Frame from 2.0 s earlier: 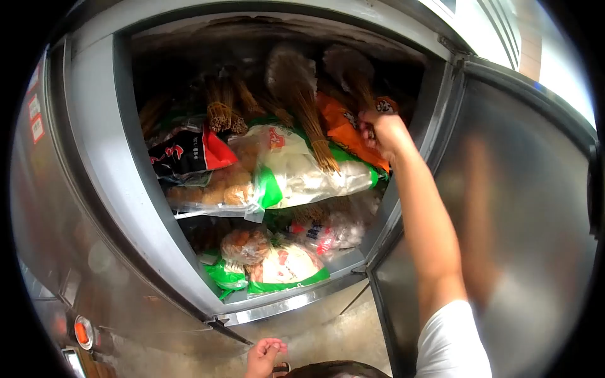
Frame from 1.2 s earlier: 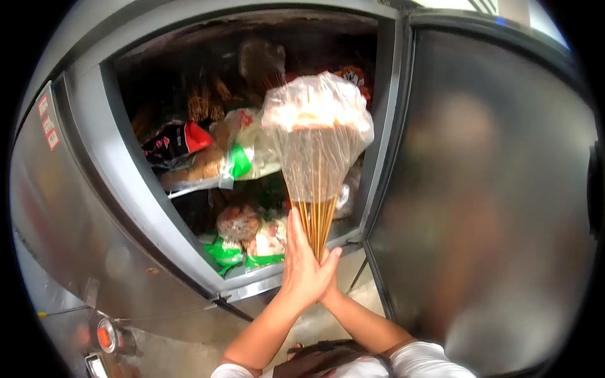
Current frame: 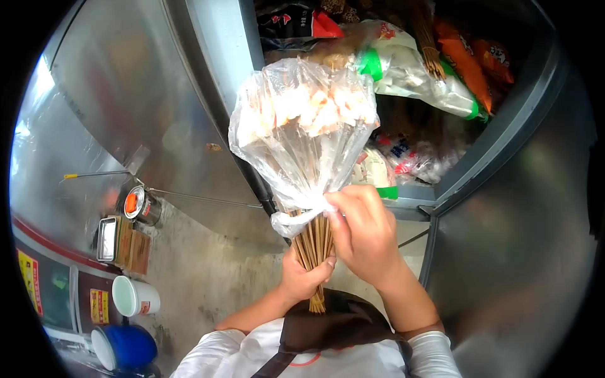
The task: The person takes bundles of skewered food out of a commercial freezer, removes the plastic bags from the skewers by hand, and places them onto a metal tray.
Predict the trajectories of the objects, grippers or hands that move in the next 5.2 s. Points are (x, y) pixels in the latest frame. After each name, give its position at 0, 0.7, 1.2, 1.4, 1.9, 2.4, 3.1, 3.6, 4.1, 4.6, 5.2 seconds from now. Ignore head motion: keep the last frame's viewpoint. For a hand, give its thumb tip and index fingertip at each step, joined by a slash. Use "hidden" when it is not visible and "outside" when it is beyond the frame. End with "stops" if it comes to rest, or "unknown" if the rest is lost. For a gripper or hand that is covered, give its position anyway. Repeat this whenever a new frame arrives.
bundle of meat skewers: (308, 184) (321, 201) (338, 192) (335, 194) (322, 220) (329, 216) (330, 219) (331, 216) stops
clear plastic bag: (302, 132) (340, 155) (351, 152) (341, 151) (328, 175) (333, 170) (335, 168) (336, 167) stops
left hand: (333, 260)/(327, 244) (330, 265)/(323, 255) (340, 261)/(333, 249) (339, 262)/(335, 249) (331, 258)/(332, 252) (315, 204)/(321, 199) (323, 204)/(325, 198) (325, 202)/(324, 197) (319, 197)/(319, 188) (323, 206)/(325, 196) (325, 199)/(329, 192)
right hand: (331, 213)/(334, 195) (366, 212)/(366, 216) (415, 184)/(412, 189) (389, 205)/(394, 197) (330, 211)/(336, 202) (332, 204)/(339, 199) (336, 202)/(343, 192) (338, 202)/(343, 183) (334, 199)/(335, 182) (324, 208)/(321, 203) (352, 180)/(353, 178)

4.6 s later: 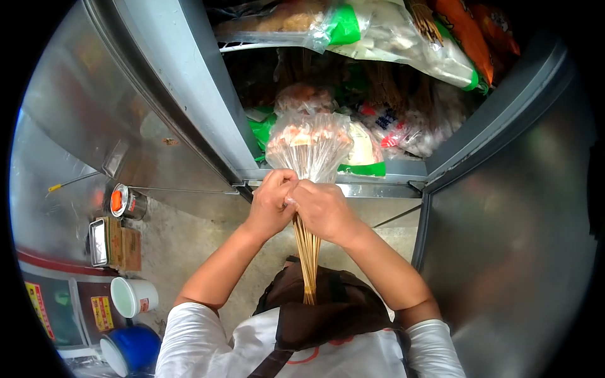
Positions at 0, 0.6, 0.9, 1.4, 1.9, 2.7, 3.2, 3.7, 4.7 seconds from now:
left hand: (299, 195)/(300, 184) (299, 187)/(303, 180) (298, 189)/(301, 183) (297, 188)/(297, 183) stops
right hand: (298, 199)/(294, 195) (330, 163)/(332, 160) (313, 184)/(312, 178) (311, 183)/(312, 179) (311, 181)/(313, 172) (320, 174)/(321, 160) (308, 179)/(305, 166) (309, 173)/(311, 154) (319, 170)/(319, 152)

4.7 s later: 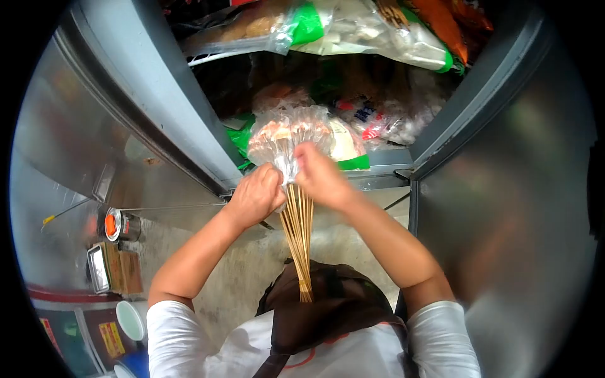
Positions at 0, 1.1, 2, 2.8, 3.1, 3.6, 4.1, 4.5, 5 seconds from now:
right hand: (301, 170)/(299, 153) (308, 163)/(305, 149) (295, 176)/(297, 170) (293, 177)/(293, 171) (293, 177)/(294, 170) (293, 175)/(296, 170) (295, 178)/(298, 175) (300, 167)/(294, 160) (294, 176)/(295, 171)

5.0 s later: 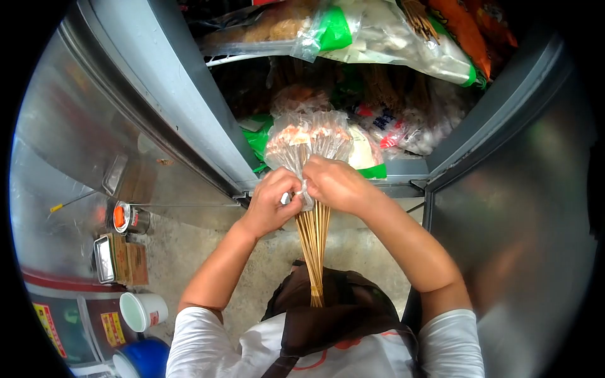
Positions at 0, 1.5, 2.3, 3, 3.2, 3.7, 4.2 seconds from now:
clear plastic bag: (307, 141) (310, 147) (307, 150) (320, 160) (317, 157) (316, 168) (317, 166)
left hand: (298, 198)/(298, 191) (317, 226)/(310, 211) (319, 219)/(316, 213) (312, 211)/(313, 211) (305, 210)/(308, 210) (298, 221)/(304, 231) (315, 235)/(308, 234)
right hand: (312, 185)/(313, 181) (319, 181)/(309, 181) (317, 191)/(321, 174) (326, 214)/(317, 211) (309, 209)/(308, 203) (315, 223)/(316, 216) (319, 225)/(317, 226)

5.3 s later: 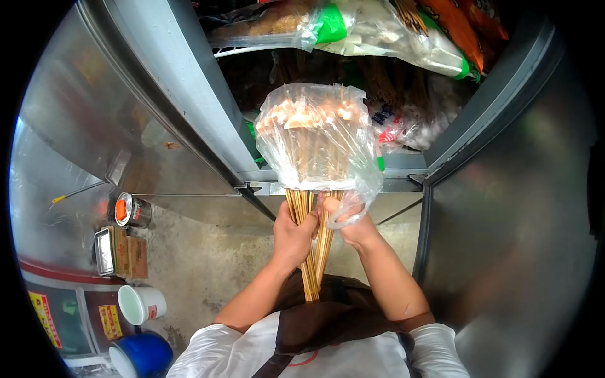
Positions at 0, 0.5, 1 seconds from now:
bundle of meat skewers: (310, 192) (315, 184) (319, 179)
clear plastic bag: (318, 142) (322, 137) (331, 124)
left hand: (316, 211)/(311, 203) (317, 208)/(312, 203) (319, 194)/(312, 189)
right hand: (321, 201)/(319, 201) (328, 184)/(325, 191) (336, 175)/(332, 169)

